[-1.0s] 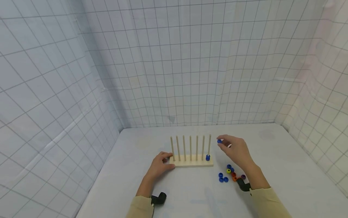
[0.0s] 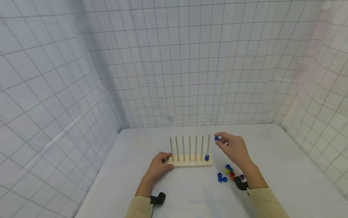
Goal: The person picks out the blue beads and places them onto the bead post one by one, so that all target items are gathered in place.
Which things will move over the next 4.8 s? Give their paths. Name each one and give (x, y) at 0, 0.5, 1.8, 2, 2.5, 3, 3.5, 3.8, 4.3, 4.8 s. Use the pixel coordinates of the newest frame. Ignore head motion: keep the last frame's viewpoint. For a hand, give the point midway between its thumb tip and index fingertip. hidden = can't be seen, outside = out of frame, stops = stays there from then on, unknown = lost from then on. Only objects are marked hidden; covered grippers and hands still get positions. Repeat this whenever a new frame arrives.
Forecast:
blue bead: (216, 139) (214, 136) (209, 137) (209, 137) (209, 138) (209, 139) (209, 139) (209, 140) stops
right hand: (209, 139) (207, 137) (202, 137) (202, 138) (202, 138) (202, 140) (202, 139) (202, 140) stops

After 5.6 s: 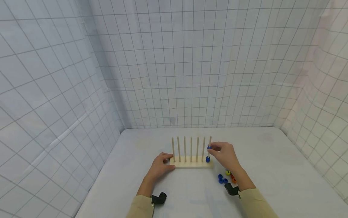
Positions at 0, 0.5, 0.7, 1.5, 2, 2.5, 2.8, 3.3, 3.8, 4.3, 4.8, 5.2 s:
blue bead: (209, 147) (209, 150) (209, 150) (208, 155) stops
blue bead: (228, 168) (228, 168) (228, 168) (228, 168) (228, 168) (228, 168) (228, 168) (228, 168) (228, 168) (226, 165) (226, 163) (226, 161)
right hand: (202, 148) (202, 151) (202, 151) (201, 156) (201, 157) (201, 156) (207, 153) (217, 158) (219, 164) stops

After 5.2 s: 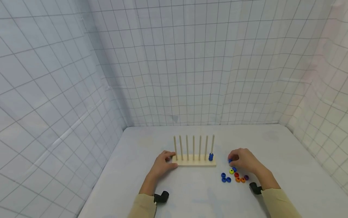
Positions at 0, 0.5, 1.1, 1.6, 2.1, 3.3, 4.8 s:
blue bead: (230, 160) (230, 158) (231, 156) (230, 153) (230, 147) (223, 138) (214, 136)
right hand: (223, 162) (223, 160) (223, 156) (223, 154) (222, 148) (215, 139) (207, 136)

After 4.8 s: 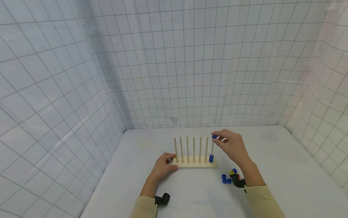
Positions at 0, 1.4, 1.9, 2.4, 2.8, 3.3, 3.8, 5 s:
blue bead: (214, 137) (214, 138) (214, 138) (213, 140) (213, 142) (213, 142) (213, 144) (213, 149)
right hand: (207, 138) (207, 138) (206, 139) (206, 141) (206, 142) (206, 143) (206, 144) (205, 150)

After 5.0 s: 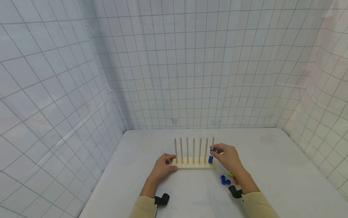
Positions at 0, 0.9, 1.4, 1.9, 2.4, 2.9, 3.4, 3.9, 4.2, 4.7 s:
right hand: (205, 150) (204, 155) (204, 155) (205, 154) (214, 156) (224, 164) (226, 169) stops

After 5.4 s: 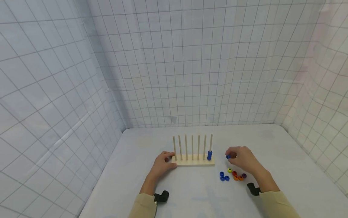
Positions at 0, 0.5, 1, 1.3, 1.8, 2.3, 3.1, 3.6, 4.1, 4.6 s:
blue bead: (228, 157) (225, 150) (223, 143) (222, 140) (218, 136) (215, 134) (212, 135) stops
right hand: (221, 158) (218, 153) (216, 146) (215, 142) (211, 138) (208, 136) (205, 135) stops

